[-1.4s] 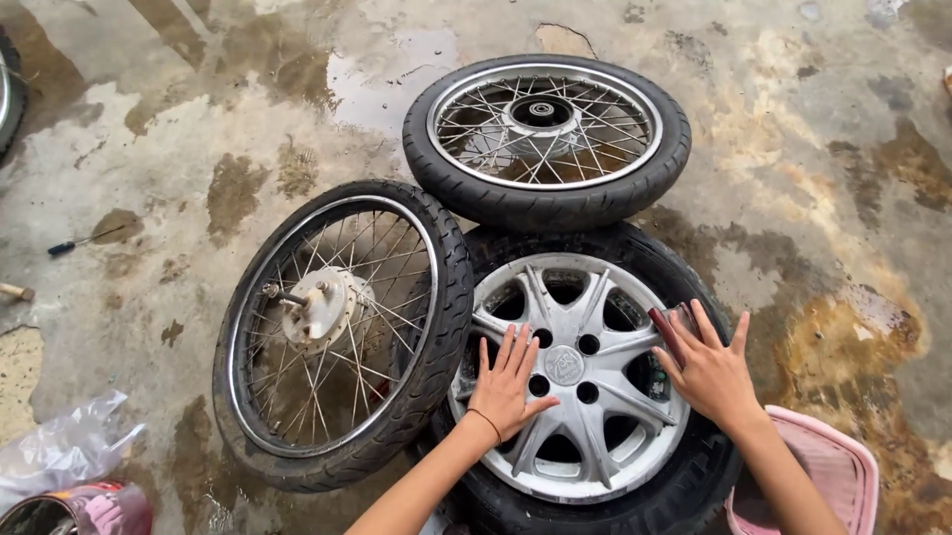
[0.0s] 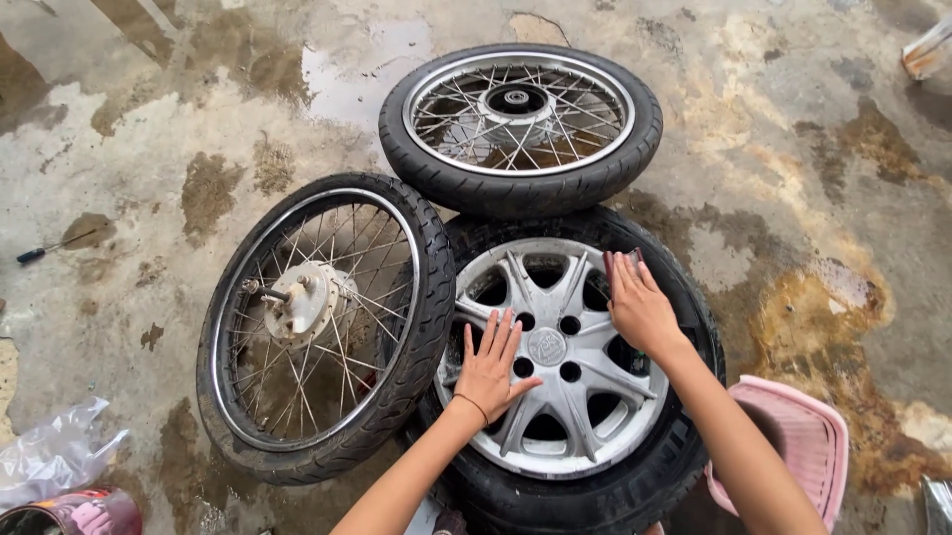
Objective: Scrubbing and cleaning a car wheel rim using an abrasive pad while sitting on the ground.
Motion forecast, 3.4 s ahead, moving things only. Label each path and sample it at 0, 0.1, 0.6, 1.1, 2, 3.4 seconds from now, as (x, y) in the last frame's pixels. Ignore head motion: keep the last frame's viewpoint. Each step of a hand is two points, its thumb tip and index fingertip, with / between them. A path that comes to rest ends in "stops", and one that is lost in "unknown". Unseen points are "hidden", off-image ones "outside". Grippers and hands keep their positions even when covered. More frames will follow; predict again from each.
dark red abrasive pad: (622, 267) (637, 279) (596, 271) (585, 288) (785, 388) (595, 307)
right hand: (610, 300)/(612, 261) (621, 310)/(625, 270) (579, 302)/(588, 268) (584, 310)/(587, 296) (789, 385)/(762, 374) (591, 327)/(595, 303)

